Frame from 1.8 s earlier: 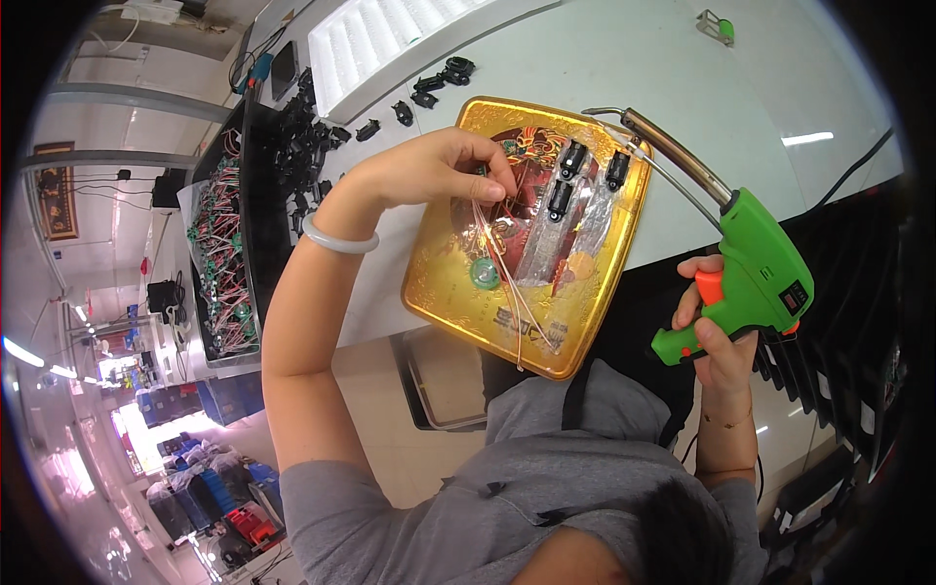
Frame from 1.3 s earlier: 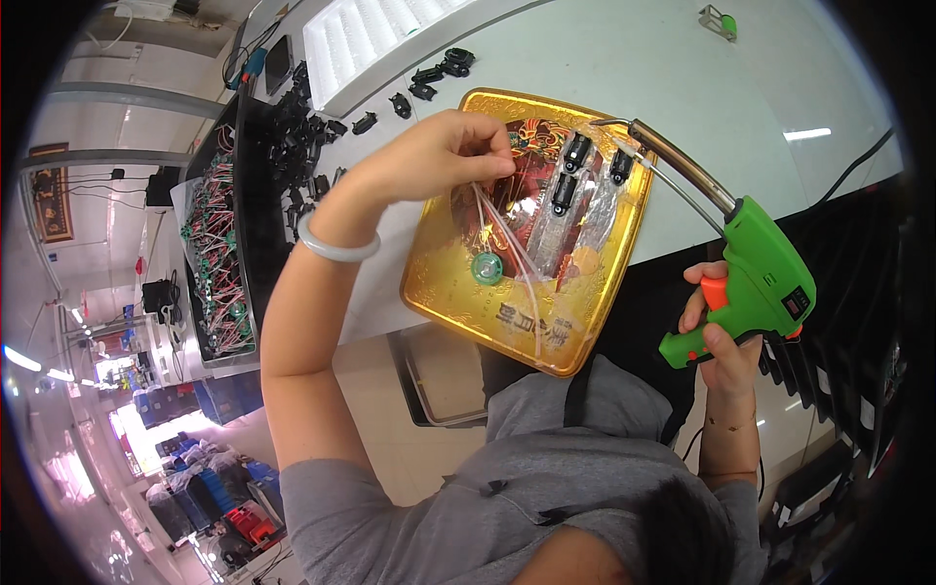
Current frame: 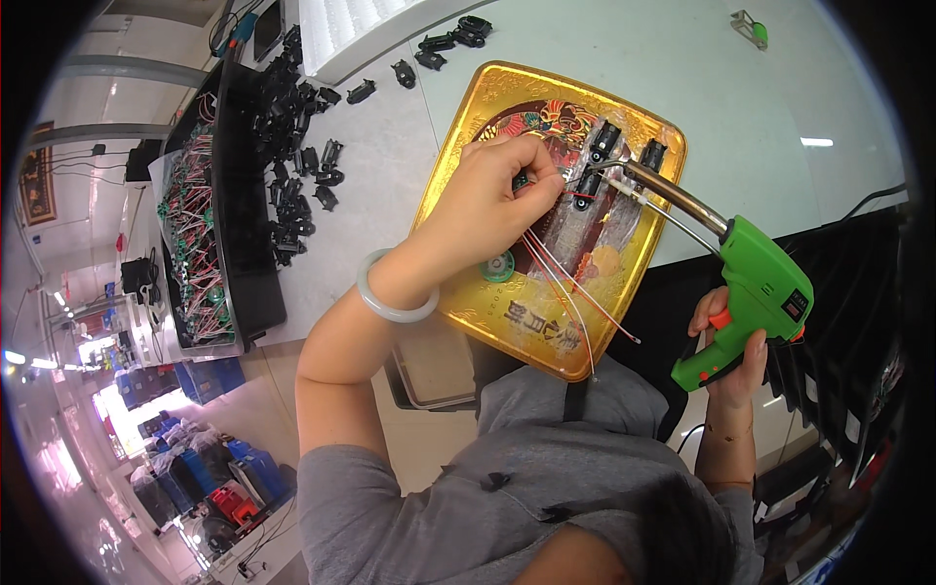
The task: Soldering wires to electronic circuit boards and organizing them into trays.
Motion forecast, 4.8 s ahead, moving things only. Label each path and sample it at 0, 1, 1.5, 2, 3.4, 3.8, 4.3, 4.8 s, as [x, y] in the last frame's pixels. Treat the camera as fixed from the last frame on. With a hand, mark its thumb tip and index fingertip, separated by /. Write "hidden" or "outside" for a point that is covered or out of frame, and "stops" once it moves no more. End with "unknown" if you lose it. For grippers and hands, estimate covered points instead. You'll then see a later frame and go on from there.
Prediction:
green soldering gun: [760, 281] [754, 282] [753, 290] [776, 293] [775, 283] [764, 280] stops
green circuit board with wires: [522, 181] [522, 181] [522, 181] hidden [523, 198] [531, 208] stops
right hand: [769, 331]/[717, 305] [759, 328]/[711, 316] [752, 338]/[710, 322] [783, 358]/[726, 296] [793, 350]/[726, 292] [784, 333]/[724, 314] [781, 335]/[724, 297] [772, 339]/[720, 316]

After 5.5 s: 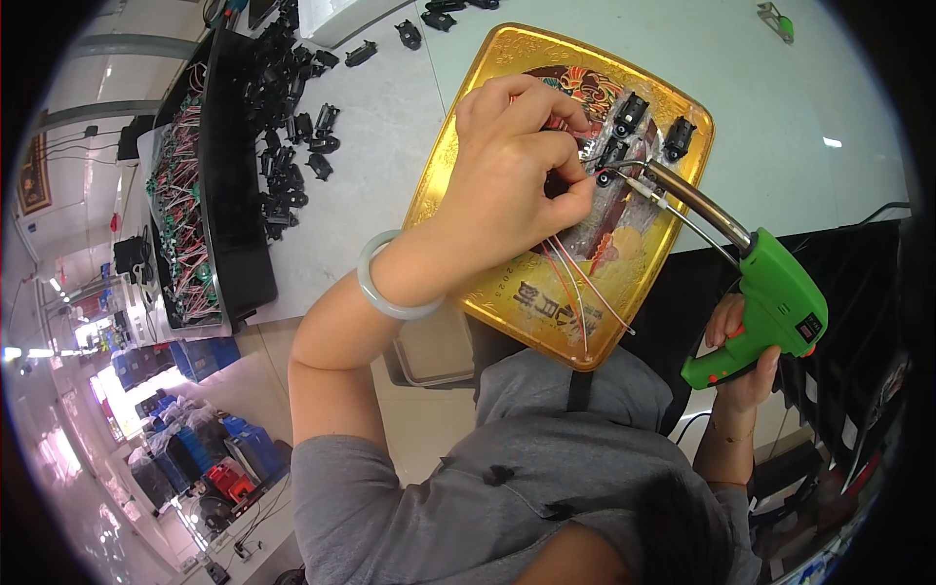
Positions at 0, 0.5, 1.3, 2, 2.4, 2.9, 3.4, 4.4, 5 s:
green soldering gun: [780, 291] [814, 241] [778, 157] [781, 155] [779, 150] [774, 147] [784, 162] stops
green circuit board with wires: [554, 184] [555, 184] [557, 182] [538, 169] [100, 155] [138, 170] hidden hidden hidden
black plastic holder: [610, 161] [610, 161] [610, 161] [610, 168] [211, 182] hidden hidden hidden hidden
right hand: [783, 356]/[733, 312] [829, 308]/[767, 238] [803, 209]/[729, 162] [799, 203]/[746, 154] [796, 193]/[739, 153] [797, 199]/[740, 157] [799, 216]/[755, 162] [800, 225]/[738, 169] [798, 225]/[741, 170]

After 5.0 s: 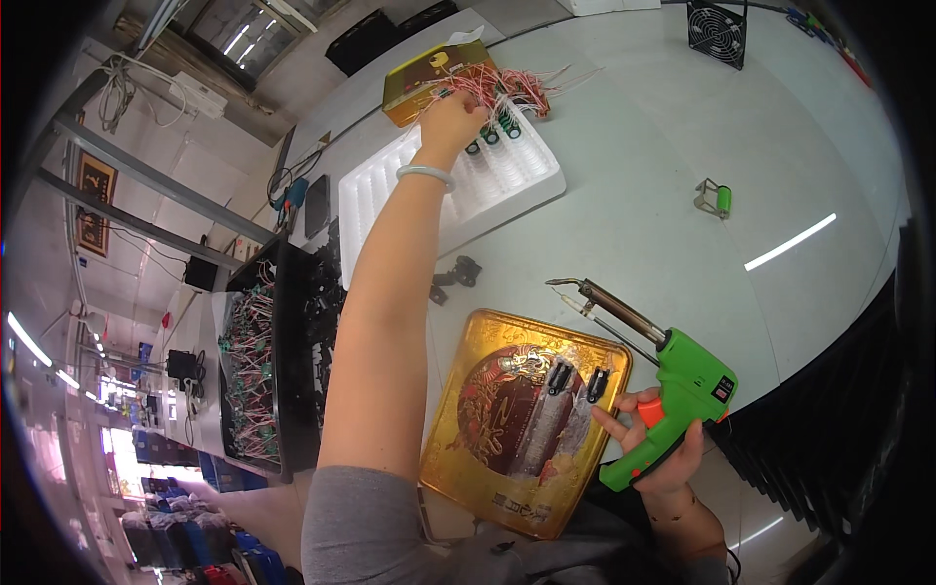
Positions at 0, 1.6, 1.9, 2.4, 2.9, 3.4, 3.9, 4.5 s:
green circuit board with wires: [450, 97] [329, 45] [258, 63] [200, 93] [230, 86] [207, 132] [246, 137] [441, 177]
left hand: [474, 119]/[478, 110] [337, 51]/[321, 50] [260, 68]/[252, 69] [203, 99]/[198, 102] [236, 96]/[229, 96] [202, 138]/[198, 141] [244, 145]/[234, 144] [445, 176]/[452, 171]

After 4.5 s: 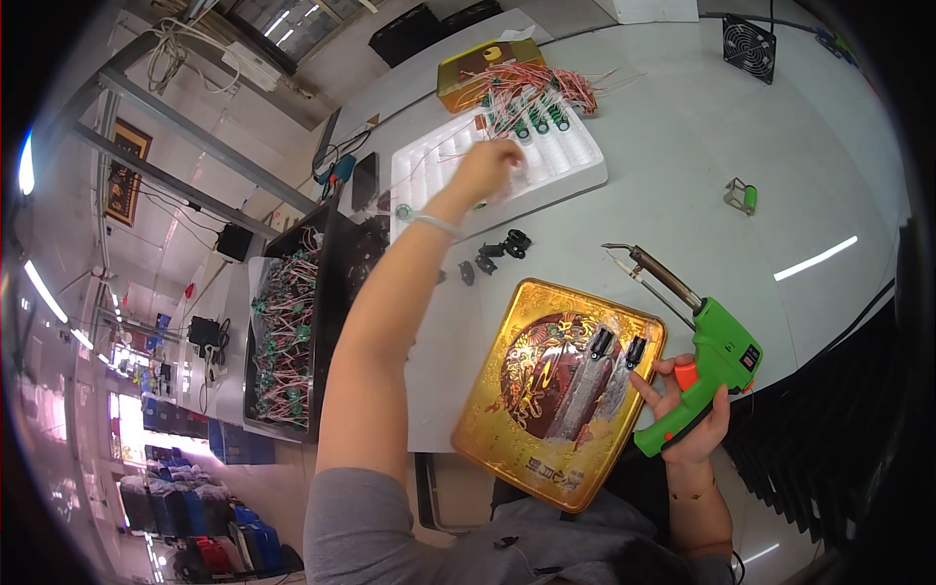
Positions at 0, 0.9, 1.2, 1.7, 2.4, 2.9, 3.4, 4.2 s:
green soldering gun: [722, 345] [721, 350] [719, 347] [722, 341] [663, 446] [635, 454] [601, 441] [642, 454]
green circuit board with wires: [490, 158] [421, 199] [398, 213] stops
green circuit board with wires: hidden [474, 99] [423, 80] [308, 224] [515, 550] [534, 560] outside [546, 545]
left hand: [494, 157]/[500, 153] [483, 109]/[474, 108] [429, 71]/[431, 77] [283, 215]/[320, 201] [503, 566]/[505, 570] [522, 564]/[528, 576] outside [537, 565]/[528, 561]
right hand: [728, 387]/[691, 355] [725, 392]/[683, 364] [727, 391]/[685, 360] [727, 379]/[691, 354] [601, 521]/[601, 441] [571, 519]/[581, 457] [554, 501]/[562, 455] [560, 536]/[580, 459]

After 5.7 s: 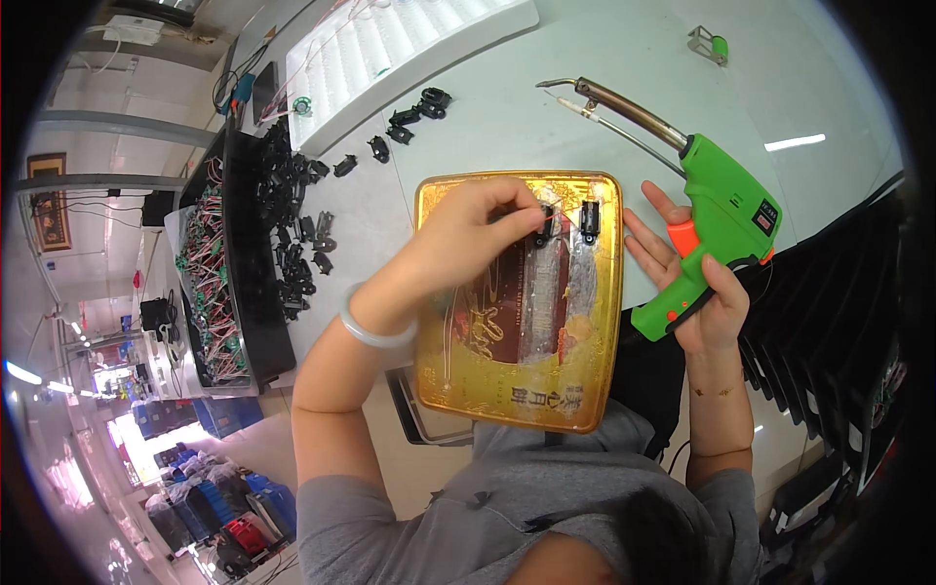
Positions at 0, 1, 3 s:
green soldering gun: [727, 205] [760, 302] [756, 300]
green circuit board with wires: [512, 222] [535, 236] hidden
left hand: [544, 219]/[537, 228] [564, 228]/[552, 233] unknown
right hand: [710, 257]/[673, 205] [753, 356]/[719, 319] [764, 350]/[722, 319]

